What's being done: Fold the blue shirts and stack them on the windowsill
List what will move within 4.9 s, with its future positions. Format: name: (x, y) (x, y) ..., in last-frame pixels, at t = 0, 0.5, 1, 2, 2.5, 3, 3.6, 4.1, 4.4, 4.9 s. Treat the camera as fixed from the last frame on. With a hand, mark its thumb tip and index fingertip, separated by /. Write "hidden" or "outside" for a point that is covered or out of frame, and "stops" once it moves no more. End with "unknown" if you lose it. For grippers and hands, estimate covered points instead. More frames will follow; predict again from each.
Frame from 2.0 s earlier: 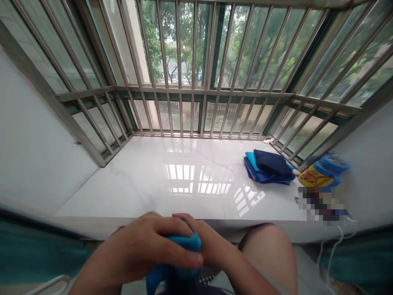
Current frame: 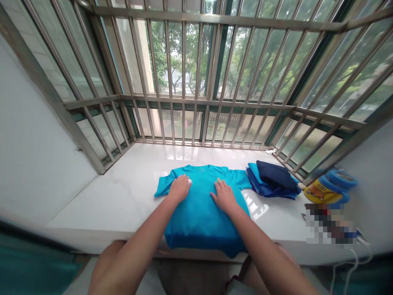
turquoise T-shirt with white print: (201, 205) (194, 208) (191, 211) (191, 212) (197, 212) (194, 214) (195, 211) (198, 211) (198, 211) (197, 215)
left hand: (188, 183)/(188, 176) (175, 208)/(175, 194) (150, 195)/(146, 188) (148, 194)/(144, 195) (151, 224)/(158, 212) (148, 215)/(154, 211) (144, 218)/(154, 214) (150, 215)/(155, 214) (147, 215)/(154, 212) (200, 191)/(202, 187)
right hand: (213, 192)/(215, 182) (200, 221)/(205, 206) (217, 199)/(219, 189) (217, 200)/(219, 190) (217, 200)/(219, 190) (208, 199)/(209, 195) (181, 219)/(180, 211) (178, 231)/(175, 230) (185, 229)/(184, 227) (243, 197)/(249, 199)

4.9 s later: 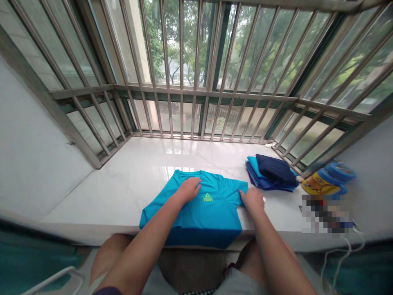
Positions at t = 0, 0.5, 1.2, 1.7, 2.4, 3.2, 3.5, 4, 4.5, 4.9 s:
turquoise T-shirt with white print: (196, 208) (196, 204) (193, 206) (193, 207) (192, 207) (192, 204) (192, 199) (191, 207) (191, 210) (190, 212)
left hand: (199, 185)/(201, 181) (203, 181)/(204, 174) (203, 178)/(203, 172) (203, 178)/(204, 173) (203, 180)/(204, 172) (179, 171)/(176, 170) (180, 157)/(178, 157) (167, 203)/(170, 202) (173, 182)/(174, 176) (169, 183)/(168, 182)
right hand: (242, 190)/(248, 192) (235, 191)/(235, 190) (233, 210)/(227, 204) (211, 212)/(214, 206) (209, 214)/(209, 203) (199, 168)/(202, 167) (205, 158)/(205, 158) (208, 214)/(206, 206) (211, 184)/(210, 177) (215, 188)/(216, 186)

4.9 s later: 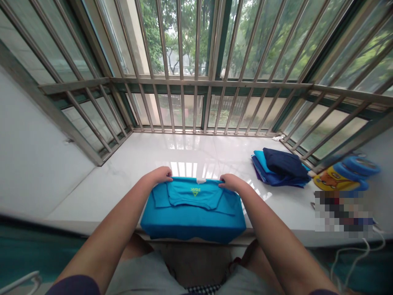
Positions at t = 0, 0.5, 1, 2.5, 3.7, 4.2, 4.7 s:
turquoise T-shirt with white print: (194, 209) (196, 198) (197, 208) (197, 209) (198, 205) (199, 201) (199, 202)
left hand: (171, 180)/(170, 178) (171, 162)/(171, 162) (159, 216)/(164, 211) (163, 196)/(165, 191) (167, 177)/(166, 175) (172, 194)/(174, 190) (172, 193)/(173, 194)
right hand: (220, 184)/(221, 182) (225, 164)/(223, 162) (243, 213)/(233, 204) (231, 193)/(232, 184) (230, 180)/(228, 178) (227, 199)/(224, 193) (231, 196)/(229, 194)

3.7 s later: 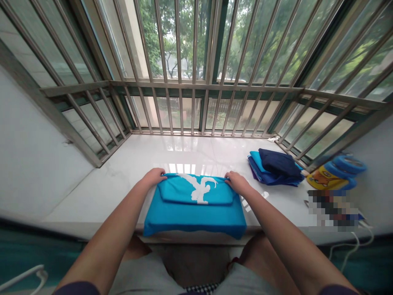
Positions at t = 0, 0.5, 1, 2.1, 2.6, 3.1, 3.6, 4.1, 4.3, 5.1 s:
turquoise T-shirt with white print: (196, 205) (197, 200) (197, 201) (196, 200) (195, 200) (199, 189) (200, 197) (199, 179) (198, 198) (199, 196)
left hand: (166, 177)/(164, 176) (171, 194)/(172, 190) (170, 193)/(171, 194) (163, 169)/(163, 167) (171, 171)/(169, 169) (156, 192)/(160, 189) (167, 187)/(170, 181) (159, 182)/(161, 181) (151, 210)/(158, 207) (161, 188)/(159, 192)
right hand: (227, 180)/(226, 178) (224, 198)/(222, 192) (228, 195)/(226, 193) (237, 180)/(237, 180) (229, 179)/(228, 177) (246, 199)/(238, 197) (233, 189)/(229, 180) (242, 182)/(237, 179) (249, 213)/(239, 205) (238, 187)/(240, 188)

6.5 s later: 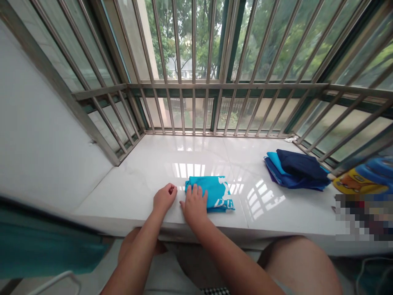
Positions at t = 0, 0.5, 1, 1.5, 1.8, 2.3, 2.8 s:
turquoise T-shirt with white print: (209, 193) (209, 195) (209, 196) (207, 211) (227, 202) (295, 155) (298, 158)
left hand: (174, 188)/(174, 192) (184, 191)/(187, 190) (185, 189)/(187, 189) (180, 185)/(180, 187) (182, 186)/(181, 190) (182, 187)/(179, 194) (183, 187)/(180, 194)
right hand: (183, 202)/(188, 189) (189, 203)/(191, 197) (189, 205)/(188, 201) (188, 225)/(184, 212) (237, 197)/(232, 195) (312, 137)/(314, 135) (323, 148)/(332, 150)

